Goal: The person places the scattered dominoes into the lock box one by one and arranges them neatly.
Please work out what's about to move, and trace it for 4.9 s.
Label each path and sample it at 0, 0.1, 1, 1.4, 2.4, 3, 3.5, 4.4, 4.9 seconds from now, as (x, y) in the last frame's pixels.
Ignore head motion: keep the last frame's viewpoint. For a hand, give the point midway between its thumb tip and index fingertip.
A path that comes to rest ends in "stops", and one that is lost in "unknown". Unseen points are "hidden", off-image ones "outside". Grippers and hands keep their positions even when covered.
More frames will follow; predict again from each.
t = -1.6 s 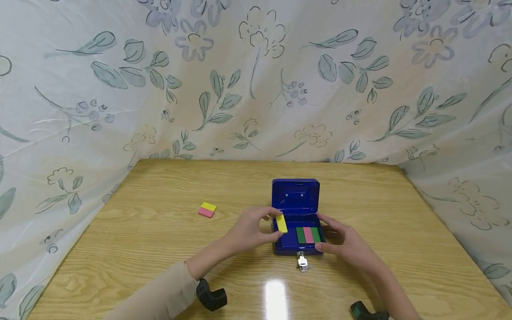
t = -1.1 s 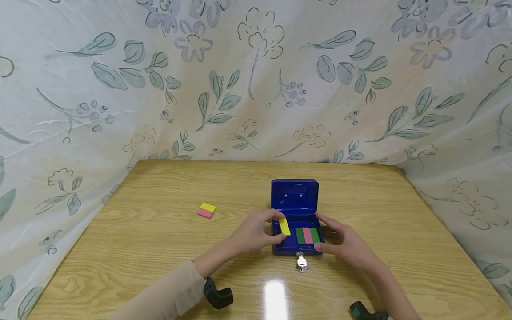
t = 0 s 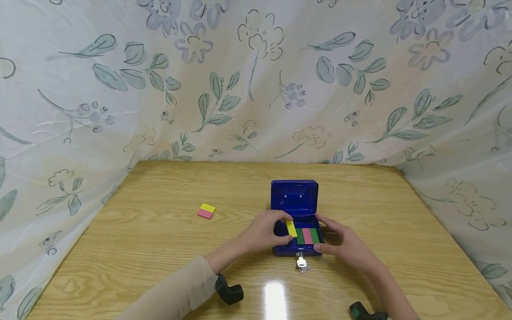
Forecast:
left hand: (295, 231) (296, 231) (295, 234) (295, 235) (295, 236) (295, 237) (295, 236) (281, 229) (263, 227)

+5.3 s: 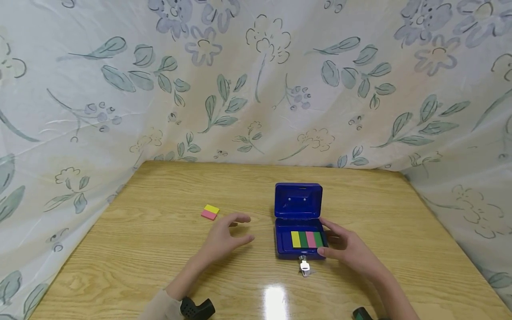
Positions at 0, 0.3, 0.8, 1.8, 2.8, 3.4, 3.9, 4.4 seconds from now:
left hand: (253, 229) (236, 220) (212, 212) (212, 212) (209, 214) (209, 213) (212, 213) (219, 213)

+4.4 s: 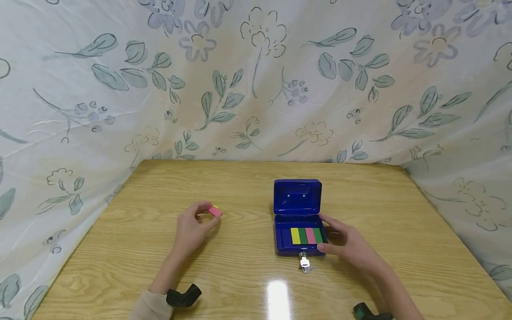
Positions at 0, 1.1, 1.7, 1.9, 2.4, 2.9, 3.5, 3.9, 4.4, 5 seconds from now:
pink domino: (215, 212) (225, 215) (229, 216) (230, 216) (233, 218) (235, 218) (247, 220) (255, 223) (267, 223) (279, 225)
left hand: (217, 212) (227, 216) (231, 217) (232, 217) (235, 219) (237, 220) (247, 222) (257, 224) (269, 225) (283, 229)

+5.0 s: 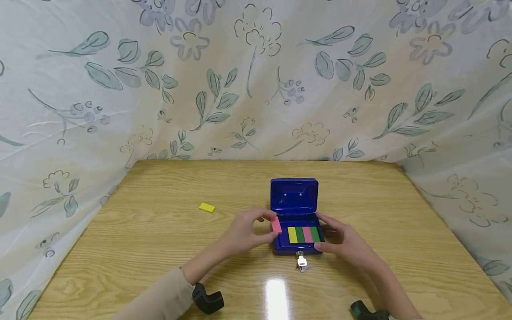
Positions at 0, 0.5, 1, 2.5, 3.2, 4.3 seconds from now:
pink domino: (276, 225) (282, 226) (286, 227) (284, 229) (286, 235) (286, 235)
left hand: (279, 229) (286, 230) (289, 230) (287, 233) (289, 237) (289, 237)

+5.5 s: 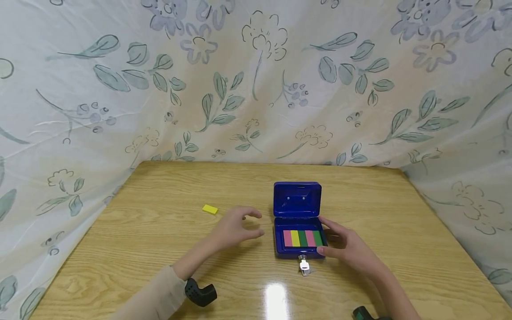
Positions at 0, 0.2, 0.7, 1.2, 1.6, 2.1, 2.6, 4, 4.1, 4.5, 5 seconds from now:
left hand: (264, 225) (257, 225) (233, 219) (218, 214) (212, 212) (212, 211) (215, 209) stops

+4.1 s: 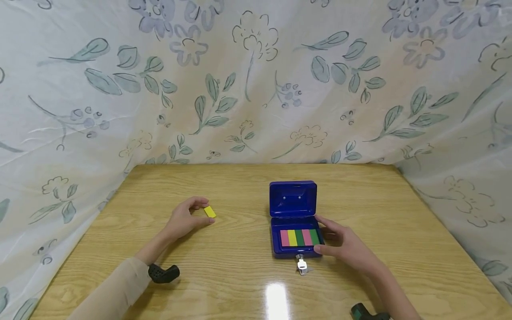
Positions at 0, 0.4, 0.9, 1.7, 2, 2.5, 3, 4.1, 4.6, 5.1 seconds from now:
yellow domino: (210, 212) (208, 212) (209, 213) (227, 221) (237, 230) (248, 233) (265, 230) (283, 236) stops
left hand: (212, 211) (211, 211) (210, 215) (229, 225) (239, 234) (251, 237) (268, 234) (286, 240) stops

